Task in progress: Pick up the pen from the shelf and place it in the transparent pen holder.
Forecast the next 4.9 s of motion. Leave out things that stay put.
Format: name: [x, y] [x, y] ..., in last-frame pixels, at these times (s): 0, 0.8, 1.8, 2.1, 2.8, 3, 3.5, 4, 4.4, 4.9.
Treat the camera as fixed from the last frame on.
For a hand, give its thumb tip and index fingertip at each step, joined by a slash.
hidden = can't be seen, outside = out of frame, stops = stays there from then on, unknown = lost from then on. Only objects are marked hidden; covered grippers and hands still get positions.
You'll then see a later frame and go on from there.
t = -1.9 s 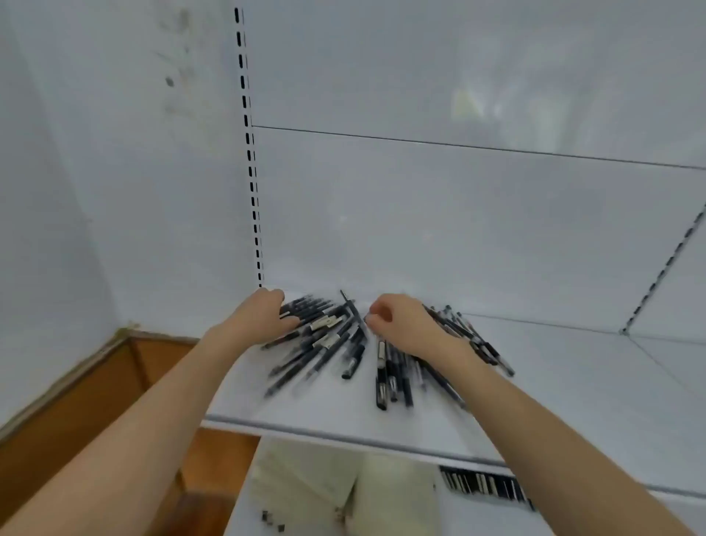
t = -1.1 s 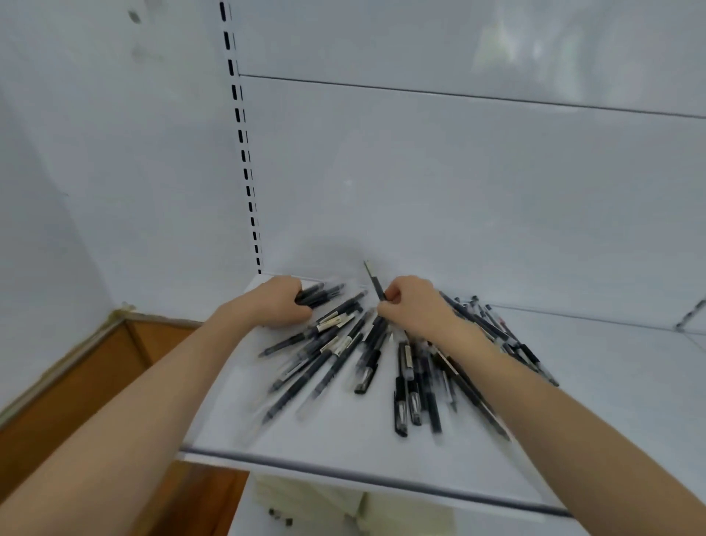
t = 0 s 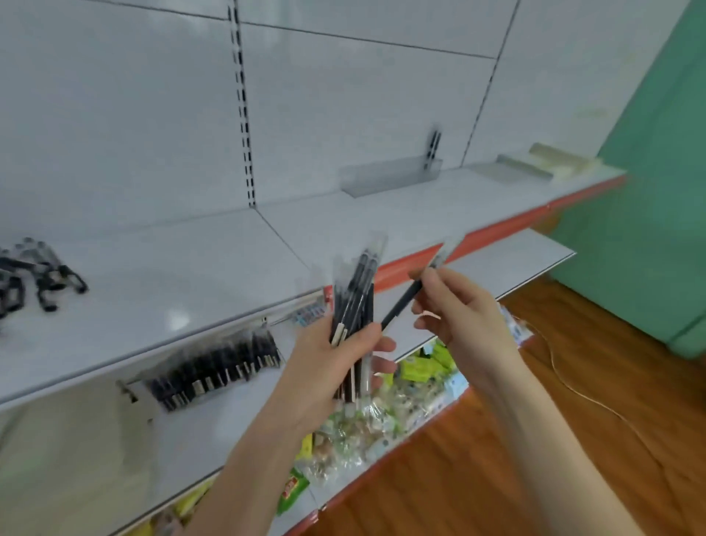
bunch of black pens: [353, 315] [422, 183] [451, 161] [458, 155] [447, 154] [440, 160] [436, 165] [443, 161] [441, 163] [447, 161]
black pen with clear cap: [417, 287] [491, 150] [445, 146] [451, 143] [466, 136] [466, 136] [466, 136] [466, 136] [466, 136] hidden
black pen with clear cap: hidden hidden [448, 151] [459, 147] [446, 163] [458, 125] [433, 128] [432, 141] [430, 145] [437, 142]
black pen with clear cap: hidden hidden hidden hidden hidden hidden hidden hidden [441, 163] [451, 153]
left hand: [380, 325]/[381, 323] [436, 174]/[437, 175] [456, 154]/[456, 156] [465, 148]/[464, 151] [454, 145]/[453, 153] [448, 151]/[443, 156] [445, 164]/[440, 156] [448, 148]/[446, 156] [447, 156]/[445, 157] [456, 152]/[454, 152]
right hand: [420, 274]/[403, 278] [509, 130]/[519, 122] [446, 130]/[438, 126] [464, 123]/[459, 124] [454, 160]/[445, 159] [455, 112]/[460, 101] [434, 111]/[431, 103] [435, 118]/[429, 118] [433, 119]/[425, 123] [450, 129]/[447, 126]

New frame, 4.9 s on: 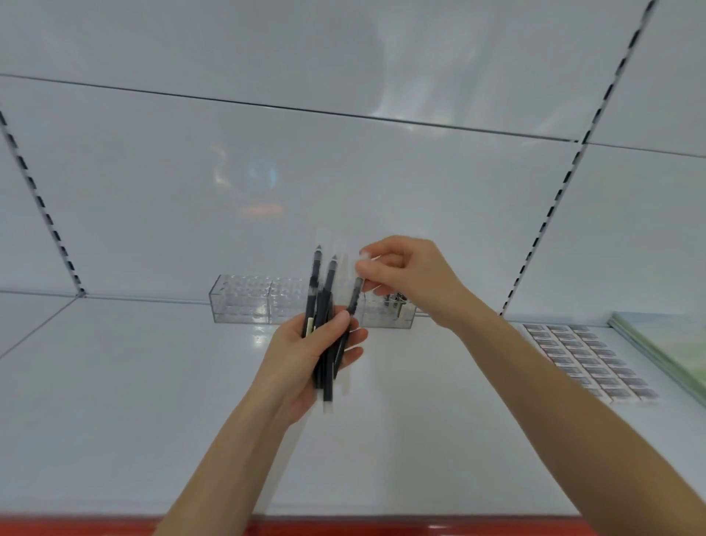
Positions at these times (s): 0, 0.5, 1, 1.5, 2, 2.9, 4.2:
bunch of black pens: [321, 326] [299, 332] [300, 336] [310, 331] [297, 339] [287, 341] [287, 347]
black pen with clear cap: [351, 309] [404, 250] [401, 262] [398, 278] hidden hidden hidden
black pen with clear cap: hidden hidden hidden [327, 323] [415, 248] [404, 275] hidden
black pen with clear cap: hidden hidden hidden hidden hidden [303, 344] [384, 247]
left hand: [348, 312]/[354, 311] [325, 310]/[323, 316] [311, 315]/[330, 313] [332, 316]/[338, 318] [315, 313]/[329, 311] [308, 324]/[310, 314] [301, 336]/[315, 330]
right hand: [356, 263]/[359, 256] [409, 217]/[405, 207] [408, 223]/[404, 218] [394, 234]/[390, 238] [441, 205]/[440, 198] [411, 237]/[406, 240] [394, 207]/[393, 210]

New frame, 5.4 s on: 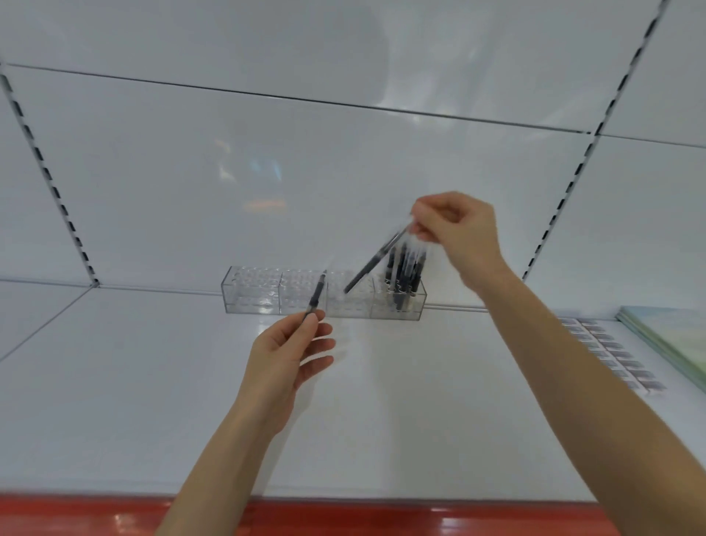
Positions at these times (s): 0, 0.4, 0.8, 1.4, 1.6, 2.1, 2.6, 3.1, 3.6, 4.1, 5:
black pen with clear cap: [375, 260] [404, 244] [401, 266] hidden hidden hidden hidden hidden hidden hidden hidden
black pen with clear cap: [313, 303] [306, 309] [310, 308] [355, 301] [409, 250] [403, 257] [395, 273] hidden hidden hidden hidden
left hand: [316, 315]/[329, 312] [303, 322]/[321, 314] [308, 319]/[326, 311] [349, 333]/[357, 310] [353, 376]/[334, 338] [354, 387]/[336, 354] [362, 386]/[338, 352] [286, 373]/[276, 344] outside unknown
right hand: [415, 209]/[414, 207] [420, 203]/[417, 201] [404, 232]/[399, 234] [382, 248]/[382, 237] [435, 204]/[434, 196] [416, 211]/[413, 203] [400, 234]/[403, 251] [371, 254]/[365, 243] outside outside outside

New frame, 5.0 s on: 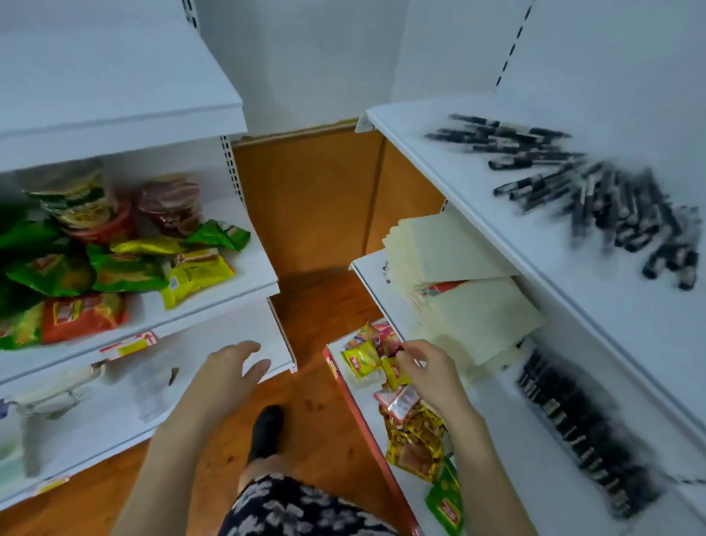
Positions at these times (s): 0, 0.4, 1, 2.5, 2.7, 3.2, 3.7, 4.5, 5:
bunch of black pens: [491, 135] [491, 135] [491, 135] [535, 88] [549, 56] [584, 71] outside hidden hidden
clear pen with black cap: hidden hidden hidden [589, 139] [625, 105] [586, 173] outside hidden hidden
left hand: [267, 356]/[260, 340] [307, 224]/[311, 213] [474, 127]/[486, 113] [534, 103]/[523, 96] [563, 73]/[547, 72] [622, 69]/[609, 86] outside unknown
right hand: [400, 351]/[399, 344] [377, 259]/[382, 257] [530, 145]/[534, 142] [585, 124]/[575, 137] [622, 90]/[609, 93] [589, 144]/[567, 136] unknown

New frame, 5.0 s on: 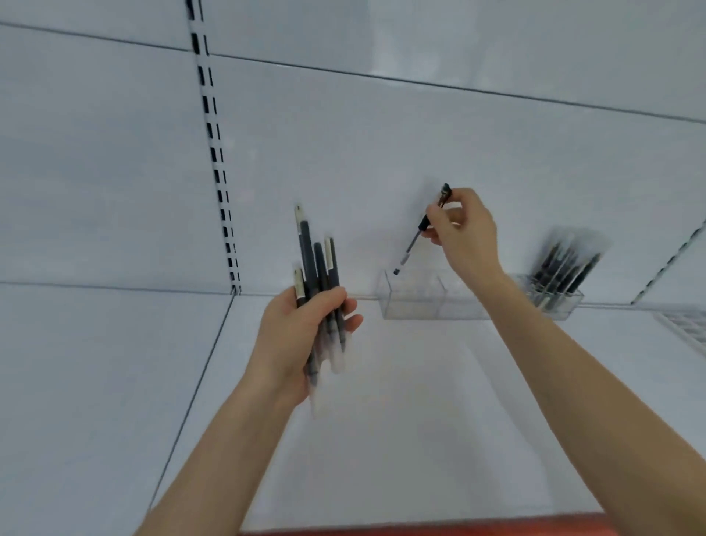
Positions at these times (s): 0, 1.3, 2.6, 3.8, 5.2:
bunch of black pens: [317, 298] [410, 298] [542, 315] [531, 325] [526, 333]
clear pen with black cap: [422, 229] [408, 252] stops
black pen with clear cap: hidden [442, 295] [550, 265] [614, 275] [614, 275]
black pen with clear cap: hidden hidden [556, 303] [571, 259] hidden
black pen with clear cap: hidden hidden [535, 284] [548, 282] [632, 255]
left hand: [342, 287]/[345, 288] [433, 282]/[427, 271] [561, 303]/[558, 296] [547, 302]/[547, 294] [536, 291]/[540, 296]
right hand: [434, 203]/[439, 200] [460, 332]/[460, 336] [556, 221]/[545, 223] [585, 214]/[573, 208] [620, 246]/[614, 260]

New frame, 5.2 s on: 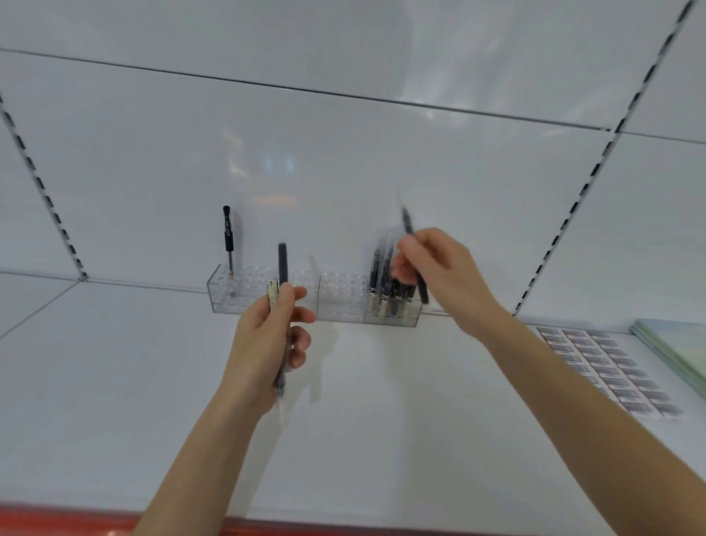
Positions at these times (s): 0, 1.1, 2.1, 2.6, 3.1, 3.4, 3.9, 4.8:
black pen with clear cap: hidden [422, 243] [386, 268] [380, 273] hidden hidden hidden hidden
black pen with clear cap: hidden [303, 322] [302, 334] [301, 326] [308, 294] [370, 240] [370, 237] [365, 254]
black pen with clear cap: hidden [287, 353] [276, 355] [276, 353] [287, 342] [288, 362] [312, 335] [315, 326]
left hand: [291, 282]/[310, 290] [306, 305]/[303, 285] [286, 298]/[265, 271] [272, 288]/[253, 276] [268, 278]/[249, 271] [267, 303]/[277, 286] [268, 298]/[264, 293] [262, 301]/[259, 302]
right hand: [400, 241]/[398, 256] [396, 182]/[388, 188] [389, 229]/[384, 221] [380, 233]/[374, 235] [358, 309]/[356, 308] [395, 206]/[395, 193] [381, 193]/[376, 188] [366, 209]/[369, 214]

